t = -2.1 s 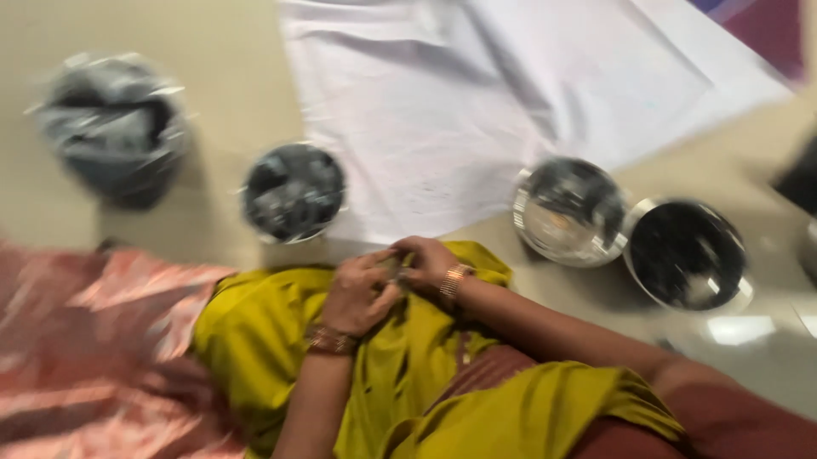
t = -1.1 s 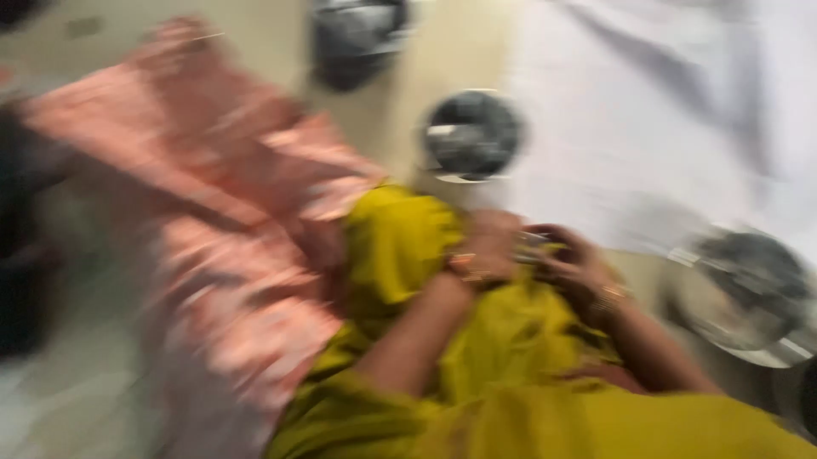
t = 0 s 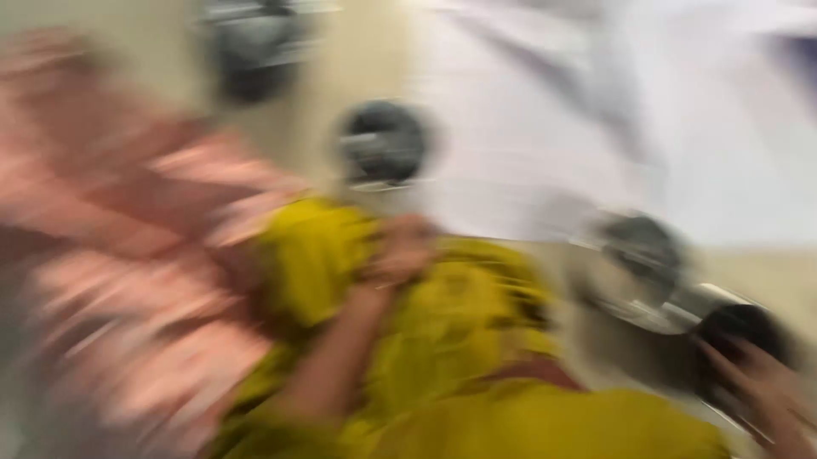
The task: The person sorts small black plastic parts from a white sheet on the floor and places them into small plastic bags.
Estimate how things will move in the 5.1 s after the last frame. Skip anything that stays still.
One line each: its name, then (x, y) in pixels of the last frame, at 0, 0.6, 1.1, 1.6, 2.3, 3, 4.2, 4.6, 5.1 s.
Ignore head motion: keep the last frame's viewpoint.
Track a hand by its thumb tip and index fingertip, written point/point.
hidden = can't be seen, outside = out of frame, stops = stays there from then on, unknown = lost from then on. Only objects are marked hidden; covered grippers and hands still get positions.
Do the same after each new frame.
small clear plastic bag: hidden hidden (413, 231) (422, 224) (432, 220) (437, 219) stops
bunch of small black plastic parts: hidden hidden outside (793, 276) (469, 129) stops
left hand: (418, 251)/(413, 237) (412, 249)/(410, 230) (424, 250)/(418, 231) (430, 240)/(415, 208) (451, 239)/(442, 226) (454, 235)/(447, 222) stops
right hand: (696, 340)/(698, 327) (691, 280)/(688, 267) (790, 319)/(788, 304) (792, 297)/(779, 285) (561, 145)/(559, 128) (564, 178)/(556, 164) (557, 164)/(552, 155) (538, 156)/(541, 143) (565, 172)/(557, 164)

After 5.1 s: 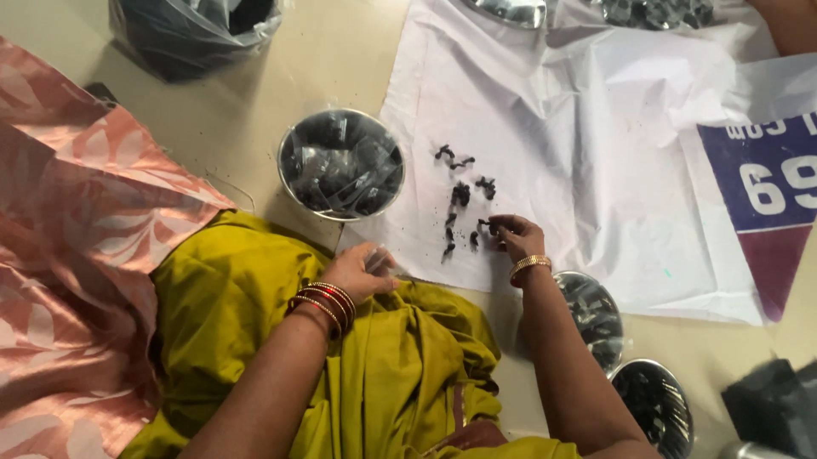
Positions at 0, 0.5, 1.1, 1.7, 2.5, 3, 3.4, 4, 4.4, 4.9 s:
right hand: (499, 228)/(493, 219) (503, 244)/(487, 220) (508, 243)/(489, 223) (499, 249)/(481, 227) (477, 247)/(480, 240) (483, 233)/(479, 229) (476, 238)/(454, 217) (463, 210)/(475, 209) (463, 206)/(477, 193) (478, 221)/(483, 218)

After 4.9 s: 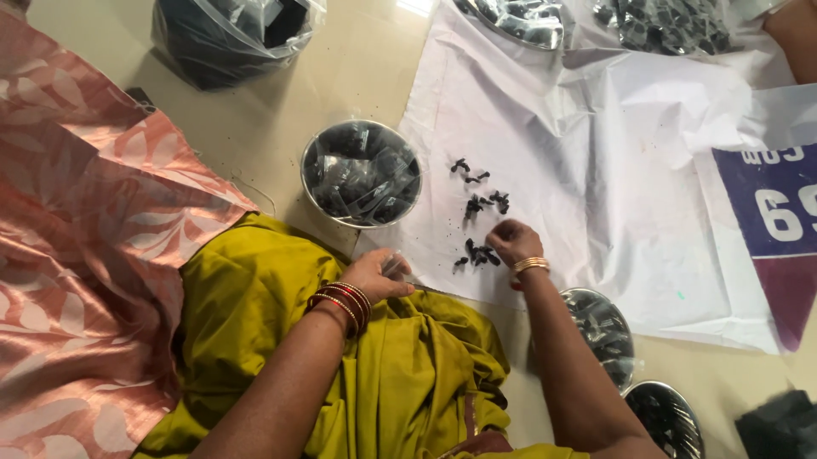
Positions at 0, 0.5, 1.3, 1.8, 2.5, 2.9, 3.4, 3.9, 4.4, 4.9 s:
right hand: (493, 230)/(499, 228) (496, 215)/(496, 208) (484, 215)/(489, 206) (475, 212)/(480, 205) (495, 209)/(492, 203) (508, 220)/(508, 215) (492, 247)/(496, 238) (538, 242)/(532, 229) (515, 244)/(517, 238) (505, 246)/(507, 234)

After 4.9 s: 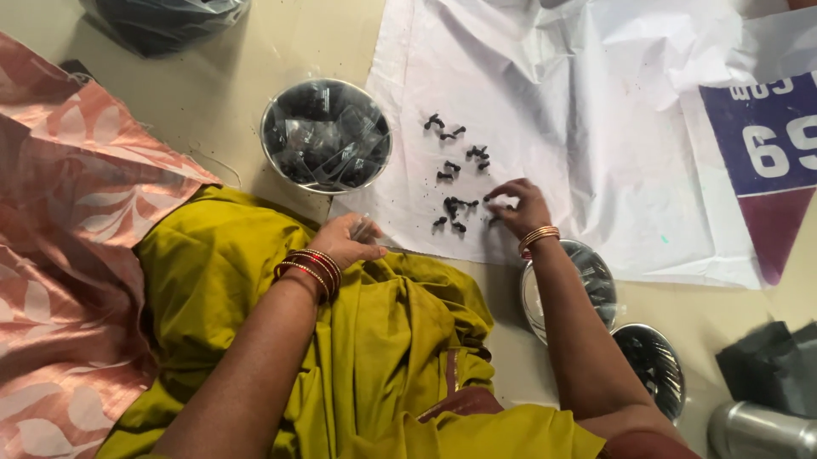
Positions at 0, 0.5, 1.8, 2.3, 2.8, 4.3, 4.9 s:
small clear plastic bag: (365, 231) (368, 231) (366, 222) (370, 215) (376, 218) (389, 219) (390, 219)
bunch of small black plastic parts: (457, 213) (452, 218) (460, 210) (433, 205) hidden (430, 191) (406, 202)
left hand: (384, 252)/(379, 236) (385, 255)/(379, 239) (385, 245)/(378, 227) (388, 239)/(381, 219) (395, 246)/(387, 213) (412, 254)/(405, 207) (412, 256)/(413, 206)
right hand: (493, 209)/(495, 197) (465, 205)/(457, 199) (488, 187)/(492, 178) (421, 212)/(425, 193) (469, 189)/(473, 199) (466, 151)/(431, 170) (462, 153)/(418, 165)

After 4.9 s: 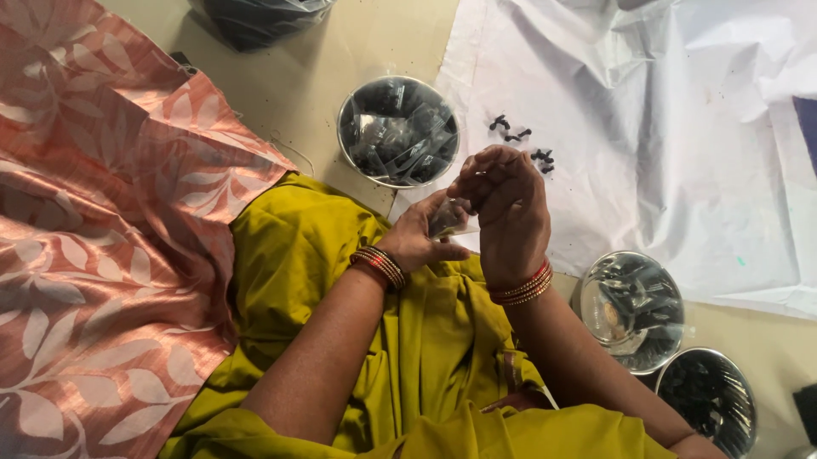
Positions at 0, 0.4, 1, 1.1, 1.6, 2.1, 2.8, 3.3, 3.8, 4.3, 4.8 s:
small clear plastic bag: (448, 218) (451, 217) (475, 222) (487, 221) (591, 288) (601, 350) (610, 405) (657, 409) (643, 379) (523, 369) (493, 385)
bunch of small black plastic parts: (467, 201) (448, 224) (473, 225) (482, 222) (564, 278) (576, 334) (560, 378) (595, 370) (592, 348) (486, 350) (458, 374)
left hand: (469, 255)/(470, 207) (465, 255)/(473, 207) (461, 204)/(487, 213) (472, 204)/(489, 209) (587, 252)/(594, 243) (637, 350)/(622, 322) (677, 421)/(646, 394) (677, 387)/(652, 351) (654, 374)/(622, 347) (509, 347)/(488, 336) (475, 362)/(466, 346)
right hand: (529, 155)/(484, 165) (534, 167)/(503, 158) (504, 206)/(503, 194) (519, 204)/(522, 190) (637, 280)/(648, 250) (648, 332)/(664, 290) (667, 387)/(642, 374) (720, 393)/(673, 366) (678, 357)/(670, 340) (542, 365)/(540, 350) (520, 367)/(514, 345)

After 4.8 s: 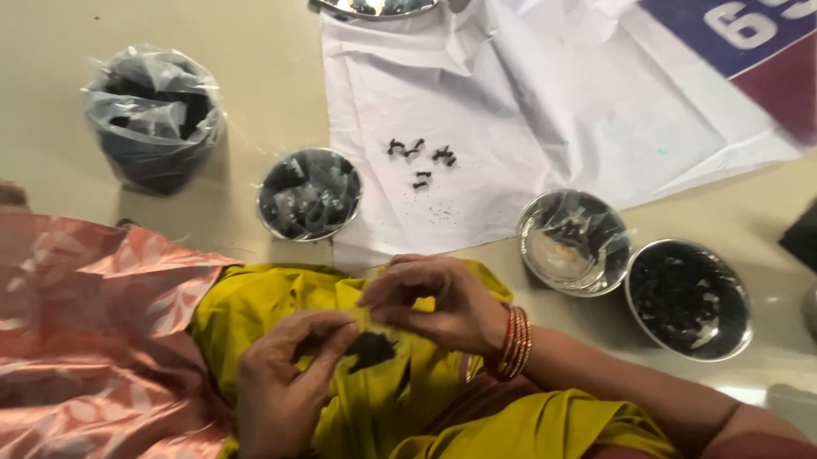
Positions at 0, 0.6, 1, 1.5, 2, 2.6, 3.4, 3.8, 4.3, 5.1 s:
small clear plastic bag: (371, 342) (372, 315) (445, 225) (618, 228) hidden hidden hidden hidden hidden hidden
bunch of small black plastic parts: (371, 349) (372, 323) (442, 227) hidden hidden hidden hidden hidden hidden hidden
small cluster of black plastic parts: (444, 156) (444, 156) (444, 156) (444, 156) (444, 156) (444, 156) (470, 171) (477, 197) (484, 197) (456, 200)
left hand: (355, 331)/(350, 323) (333, 305)/(335, 288) (330, 324)/(320, 310) (338, 323)/(329, 311) (350, 321)/(341, 306) (355, 327)/(344, 314) (356, 321)/(342, 311) (350, 312)/(339, 305) stops
right hand: (379, 319)/(369, 305) (391, 286)/(380, 277) (468, 212)/(466, 207) (642, 204)/(634, 196) (588, 230)/(571, 219) (569, 217)/(559, 207) (482, 180)/(469, 164) (494, 193)/(486, 184) (510, 187)/(501, 175) (451, 197)/(445, 184)

